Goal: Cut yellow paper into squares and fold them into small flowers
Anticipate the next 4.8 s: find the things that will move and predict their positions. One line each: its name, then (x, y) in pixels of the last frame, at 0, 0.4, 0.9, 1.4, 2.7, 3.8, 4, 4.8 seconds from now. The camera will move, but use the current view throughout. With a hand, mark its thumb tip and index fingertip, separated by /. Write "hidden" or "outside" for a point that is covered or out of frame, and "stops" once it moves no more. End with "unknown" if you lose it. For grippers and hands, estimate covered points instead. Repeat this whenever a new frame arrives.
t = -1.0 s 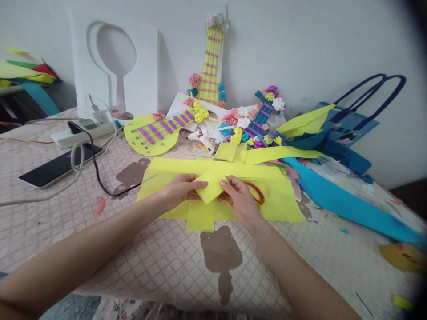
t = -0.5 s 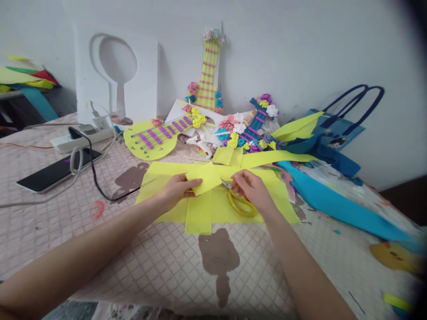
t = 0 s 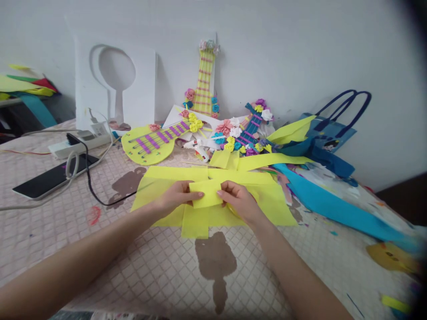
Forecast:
scissors with red and yellow handles: (235, 203) (235, 203) (235, 203) (232, 195) (203, 207) stops
small folded yellow paper: (206, 193) (208, 189) (202, 192) (196, 184) (181, 168) (178, 163) (178, 163) (180, 167)
left hand: (205, 196)/(207, 192) (204, 190)/(199, 191) (203, 189)/(204, 187) (196, 181)/(196, 180) (179, 164)/(180, 162) (173, 161)/(173, 158) (173, 160)/(172, 158) (177, 160)/(179, 159)
right hand: (219, 191)/(220, 193) (219, 189)/(224, 193) (225, 185)/(227, 191) (233, 202)/(241, 197) (228, 198)/(198, 215) (224, 196)/(198, 217) stops

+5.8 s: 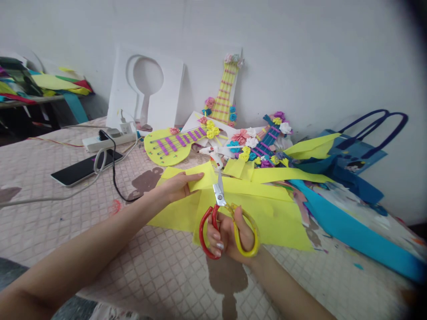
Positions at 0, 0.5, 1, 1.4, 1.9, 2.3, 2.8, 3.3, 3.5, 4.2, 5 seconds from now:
scissors with red and yellow handles: (223, 213) (224, 213) (224, 213) (224, 212) (224, 213) (224, 212) (226, 211) (226, 211) (226, 211) (244, 198) (257, 198)
small folded yellow paper: (202, 176) (201, 175) (200, 174) (202, 179) (202, 178) (204, 182) (205, 183) (205, 184) (205, 184) (206, 187) (215, 211)
left hand: (204, 177)/(203, 175) (203, 176)/(204, 174) (202, 175)/(203, 173) (205, 179)/(208, 178) (205, 179)/(207, 177) (207, 182)/(208, 180) (209, 184)/(209, 181) (209, 184)/(209, 183) (209, 185)/(209, 184) (209, 186)/(210, 184) (218, 204)/(218, 201)
right hand: (238, 205)/(213, 223) (238, 205)/(217, 225) (235, 209)/(218, 225) (237, 205)/(216, 224) (235, 208)/(216, 224) (235, 206)/(216, 222) (236, 206)/(219, 221) (233, 207)/(216, 220) (233, 207)/(216, 220) (236, 200)/(241, 203) (228, 206)/(222, 203)

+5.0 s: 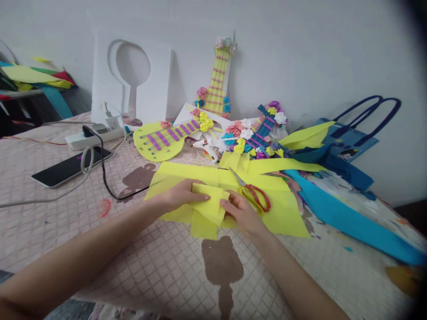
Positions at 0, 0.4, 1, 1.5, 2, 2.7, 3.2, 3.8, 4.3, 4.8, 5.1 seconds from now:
small folded yellow paper: (209, 205) (221, 198) (221, 196) (219, 197) (217, 198) (216, 199) (215, 202) (212, 206) (214, 200) (217, 198) (208, 207)
small yellow paper piece: (210, 193) (193, 175) stops
left hand: (212, 198)/(212, 195) (199, 178)/(195, 175) (208, 180)/(207, 173) (214, 197)/(211, 193) (216, 196)/(214, 195) (217, 202)/(215, 197) (218, 198)/(214, 199) (213, 187)/(204, 198) (213, 189)/(209, 196) (214, 189)/(212, 194) (211, 187)/(205, 195)
right hand: (222, 199)/(217, 197) (228, 193)/(229, 197) (228, 193)/(230, 196) (230, 192)/(229, 200) (234, 189)/(229, 199) (231, 191)/(229, 198) (224, 201)/(228, 205) (222, 202)/(227, 206) (225, 198)/(230, 203) (226, 196)/(230, 202) (219, 204)/(224, 208)

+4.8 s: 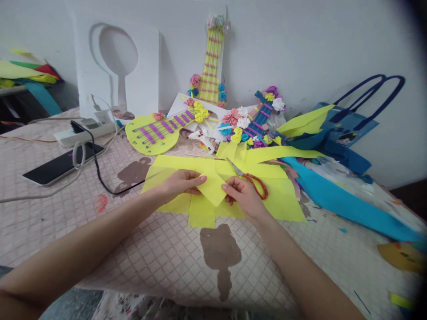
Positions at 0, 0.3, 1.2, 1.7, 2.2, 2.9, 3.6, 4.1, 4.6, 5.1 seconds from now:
scissors with red and yellow handles: (248, 179) (248, 179) (248, 179) (248, 179) (248, 179) (248, 179) (246, 178) (234, 179) (216, 200) (215, 200)
small folded yellow paper: (213, 188) (204, 197) (214, 183) (213, 190) (212, 193) (211, 182) (203, 171) (195, 158) (189, 151) (191, 153)
left hand: (209, 179)/(208, 184) (206, 177)/(201, 186) (207, 180)/(205, 184) (212, 192)/(210, 197) (214, 196)/(208, 199) (210, 181)/(210, 181) (201, 171)/(201, 172) (191, 159)/(189, 160) (183, 153)/(183, 151) (186, 154)/(185, 154)
right hand: (222, 186)/(226, 191) (215, 193)/(220, 197) (223, 183)/(228, 188) (225, 180)/(223, 190) (223, 184)/(224, 189) (229, 179)/(228, 185) (249, 184)/(255, 184) (249, 191)/(222, 186) (231, 189)/(202, 210) (228, 188)/(200, 213)

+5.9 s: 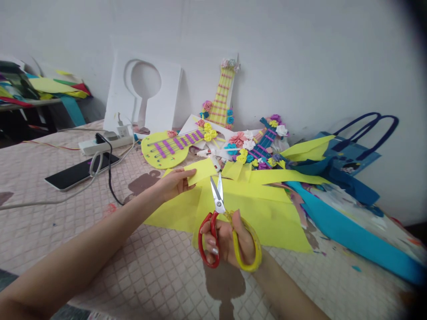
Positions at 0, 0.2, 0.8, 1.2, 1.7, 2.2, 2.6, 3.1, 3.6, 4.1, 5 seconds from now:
small folded yellow paper: (201, 171) (202, 173) (205, 177) (205, 177) (204, 175) (202, 173) (202, 172) (205, 178) (203, 177) (206, 183) (207, 185)
left hand: (197, 172)/(195, 171) (198, 173)/(195, 174) (203, 179)/(203, 180) (202, 178)/(202, 180) (201, 177)/(202, 179) (199, 176)/(200, 177) (199, 175)/(198, 177) (203, 181)/(203, 183) (202, 179)/(202, 181) (204, 185)/(204, 185) (205, 187)/(204, 187)
right hand: (237, 210)/(208, 233) (237, 209)/(210, 232) (241, 207)/(214, 231) (241, 208)/(215, 232) (240, 209)/(217, 232) (239, 210)/(219, 233) (238, 210)/(216, 233) (239, 207)/(215, 230) (238, 209)/(219, 233) (239, 207)/(216, 229) (238, 206)/(217, 228)

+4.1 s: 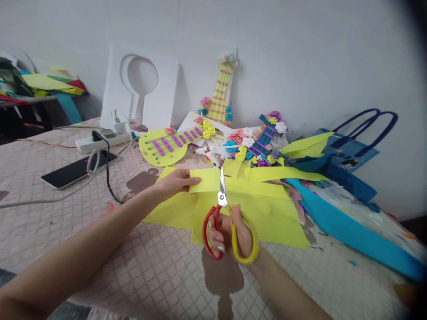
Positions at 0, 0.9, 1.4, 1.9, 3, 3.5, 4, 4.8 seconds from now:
scissors with red and yellow handles: (225, 214) (226, 214) (228, 212) (243, 204) (250, 202) (254, 203) stops
small folded yellow paper: (205, 180) (206, 183) (205, 182) (188, 169) (193, 179) hidden hidden hidden
wide yellow paper strip: (202, 209) (202, 209) (202, 209) (202, 209) (202, 209) (216, 213) (218, 201) (214, 187)
left hand: (203, 182)/(203, 183) (204, 184)/(202, 185) (203, 183)/(199, 185) (184, 168)/(180, 168) (202, 207)/(203, 199) (209, 198)/(204, 194) (211, 192)/(212, 194) (217, 198)/(216, 194)
right hand: (238, 204)/(214, 226) (236, 203)/(215, 225) (239, 204)/(220, 224) (252, 194)/(232, 212) (251, 207)/(258, 205) (231, 215)/(223, 198) (231, 213)/(221, 210) (221, 210)/(222, 212)

